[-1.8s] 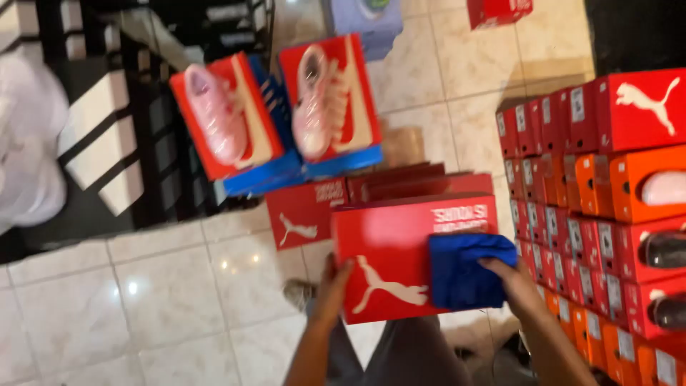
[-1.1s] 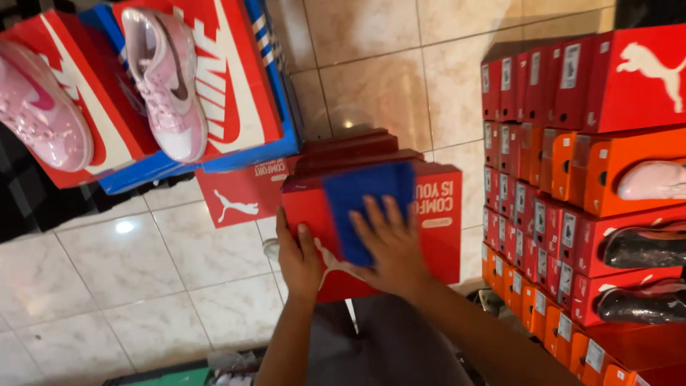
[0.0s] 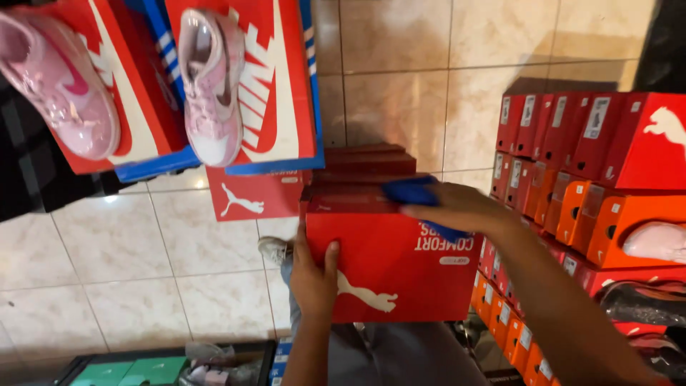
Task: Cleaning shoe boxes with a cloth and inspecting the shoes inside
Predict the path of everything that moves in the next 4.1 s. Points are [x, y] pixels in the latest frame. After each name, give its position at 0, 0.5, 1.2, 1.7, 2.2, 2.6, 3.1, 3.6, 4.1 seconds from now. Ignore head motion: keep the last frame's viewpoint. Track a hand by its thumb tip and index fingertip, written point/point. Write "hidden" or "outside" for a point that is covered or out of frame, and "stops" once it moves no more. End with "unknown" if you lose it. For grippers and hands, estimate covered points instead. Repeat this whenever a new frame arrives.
blue cleaning cloth: [420, 198] [426, 202] [440, 202] [387, 239] [386, 286] [350, 249] [332, 246] [378, 265] [476, 219]
red Puma shoe box: [388, 259] [394, 265] [393, 265] [393, 268] [389, 275] [386, 268] [376, 260] [396, 259] [417, 253]
left hand: [336, 247]/[300, 226] [341, 246]/[306, 226] [339, 243]/[304, 222] [335, 244]/[301, 220] [313, 254]/[305, 227] [304, 252]/[302, 221] [288, 246]/[287, 210] [310, 237]/[286, 208] [331, 236]/[308, 225]
right hand: [414, 213]/[420, 201] [404, 210]/[419, 202] [430, 200]/[451, 207] [378, 302]/[376, 257] [357, 334]/[357, 290] [316, 291]/[319, 249] [302, 294]/[308, 248] [356, 289]/[351, 267] [468, 224]/[462, 223]

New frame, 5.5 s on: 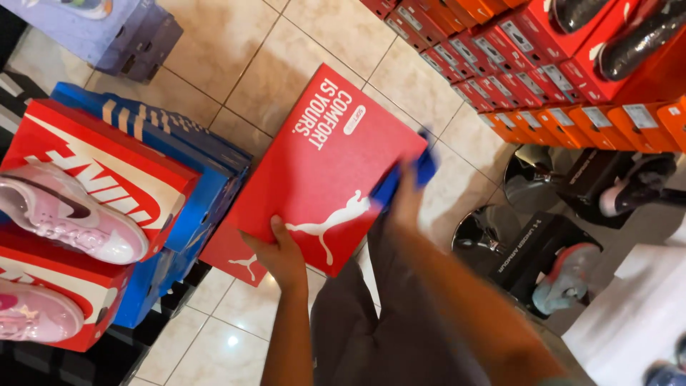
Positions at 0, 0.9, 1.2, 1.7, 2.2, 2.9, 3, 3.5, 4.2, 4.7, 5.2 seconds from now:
blue cleaning cloth: [407, 175] [339, 257] [210, 295] [206, 235] [227, 244] [237, 214] [228, 231] [248, 164] [271, 130] [363, 134] [294, 249]
red Puma shoe box: [330, 168] [291, 189] [265, 215] [276, 212] [269, 201] [249, 222] [254, 217] [257, 213] [255, 226] [252, 249] [254, 284]
left hand: [273, 215]/[238, 218] [381, 292]/[329, 239] [245, 277]/[192, 295] [214, 229]/[200, 229] [302, 214]/[242, 208] [239, 284]/[210, 274] [243, 277]/[214, 268] [250, 273]/[233, 265] [247, 283]/[229, 274] outside/[210, 347] outside/[250, 358]
right hand: [403, 163]/[416, 162] [373, 264]/[358, 261] [295, 189]/[311, 106] [305, 196]/[307, 117] [297, 182]/[294, 103] [272, 247]/[224, 234] [265, 262]/[210, 252] [282, 207]/[229, 183] [262, 139]/[269, 123] [379, 131]/[354, 120] [303, 270]/[279, 247]

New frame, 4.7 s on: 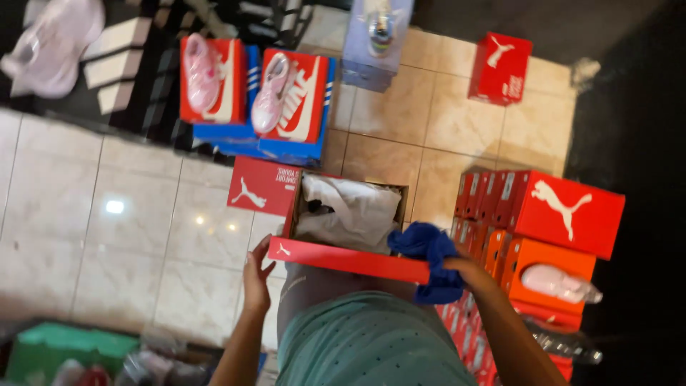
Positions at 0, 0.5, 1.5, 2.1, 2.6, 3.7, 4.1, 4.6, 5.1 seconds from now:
blue cleaning cloth: [432, 257] [367, 257] [320, 267] [348, 260] [317, 271] [316, 286] [469, 224] [426, 217] [416, 225]
red Puma shoe box: [348, 231] [341, 245] [320, 239] [317, 238] [321, 244] [322, 246] [333, 213] [350, 187] [352, 182]
left hand: [246, 249]/[269, 235] [267, 287]/[267, 264] [262, 280]/[260, 263] [261, 278]/[260, 262] [266, 280]/[264, 264] [262, 277]/[263, 260] [247, 223]/[262, 224] [297, 179]/[282, 183] [304, 167]/[291, 167]
right hand: [442, 267]/[436, 247] [363, 269]/[357, 246] [317, 304]/[317, 270] [344, 284]/[345, 247] [323, 307]/[318, 267] [330, 305]/[319, 282] [486, 227]/[489, 213] [401, 183]/[405, 185] [394, 196]/[398, 198]

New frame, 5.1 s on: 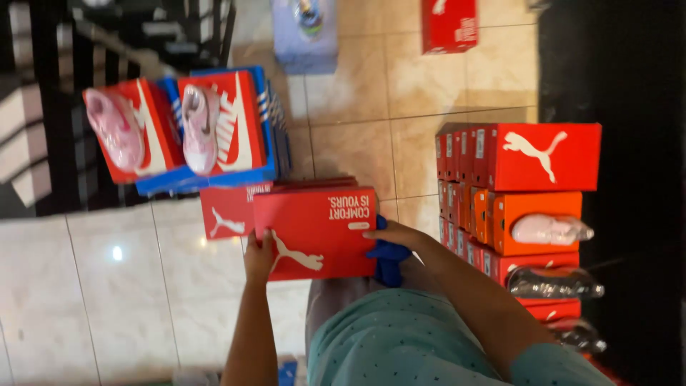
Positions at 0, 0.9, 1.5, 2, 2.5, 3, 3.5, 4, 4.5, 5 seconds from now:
blue cleaning cloth: [388, 253] [452, 200] [486, 123] [462, 93] [450, 57] [436, 65] [438, 48] [464, 20] outside [476, 27]
red Puma shoe box: [316, 232] [438, 115] [496, 38] [480, 34] [459, 3] [451, 10] [445, 3] outside stops
left hand: [269, 229]/[259, 229] [419, 28]/[409, 8] [491, 55]/[474, 38] [452, 55]/[441, 46] [441, 23]/[430, 21] [448, 9]/[435, 10] outside/[429, 7] outside/[447, 2] outside [454, 5]/outside
right hand: [358, 236]/[367, 229] [471, 170]/[461, 167] [510, 99]/[497, 110] [489, 71]/[480, 79] [462, 36]/[460, 47] [448, 53]/[444, 59] [450, 34]/[443, 40] [478, 21]/[473, 19] outside [494, 9]/[476, 24]

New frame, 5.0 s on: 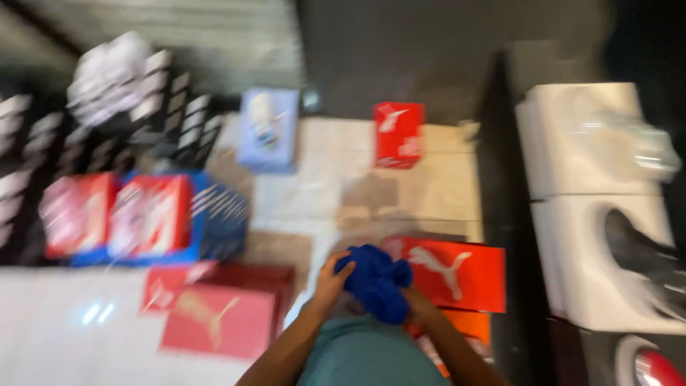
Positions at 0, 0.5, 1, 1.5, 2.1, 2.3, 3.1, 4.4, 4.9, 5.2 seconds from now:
blue cleaning cloth: [375, 279] [336, 313] [275, 349] [219, 367] [223, 323] [235, 316] [220, 337] [309, 384] [400, 364] [397, 363]
red Puma shoe box: [169, 287] [169, 287] [169, 287] [169, 287] [160, 279] [166, 281] [126, 296] [215, 312] [271, 316] [267, 315]
left hand: [355, 264]/[350, 253] [279, 351]/[282, 345] outside outside [205, 300]/[187, 293] [200, 306]/[186, 299] [161, 329]/[160, 324] [220, 368]/[221, 339] [245, 369]/[250, 349] [237, 384]/[241, 370]
right hand: [383, 274]/[382, 268] [338, 313]/[341, 299] [276, 349]/[287, 335] [215, 368]/[233, 359] [215, 325]/[234, 320] [231, 316]/[248, 313] [228, 326]/[236, 319] [328, 368]/[335, 361] [411, 333]/[415, 339] [412, 325]/[415, 328]

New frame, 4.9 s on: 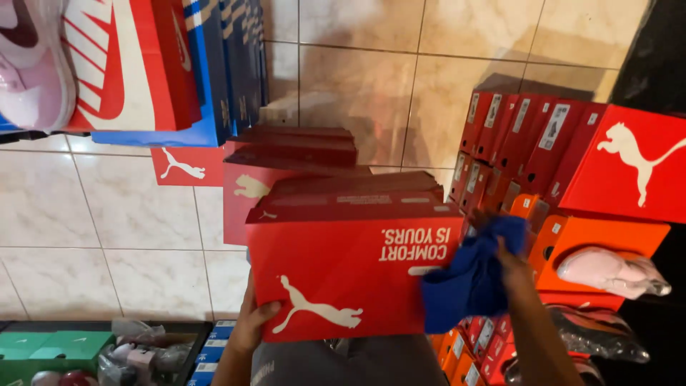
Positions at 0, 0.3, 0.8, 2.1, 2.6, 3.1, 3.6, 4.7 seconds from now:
blue cleaning cloth: [474, 276] [465, 271] [417, 287] [295, 195] [280, 181] [330, 180] [366, 196] [246, 167]
red Puma shoe box: [352, 273] [340, 276] [306, 263] [264, 241] [277, 239] [291, 234] [296, 240] [256, 214]
left hand: [278, 310]/[274, 264] [261, 314]/[258, 282] [212, 282]/[216, 228] [183, 222]/[187, 192] [204, 224]/[196, 193] [200, 225]/[195, 211] [206, 227]/[202, 216] [110, 199]/[156, 180]
right hand: [502, 245]/[497, 247] [502, 231]/[497, 231] [457, 250]/[455, 243] [278, 211]/[287, 183] [269, 181]/[282, 156] [318, 187]/[303, 165] [364, 207]/[353, 192] [217, 189]/[212, 167]

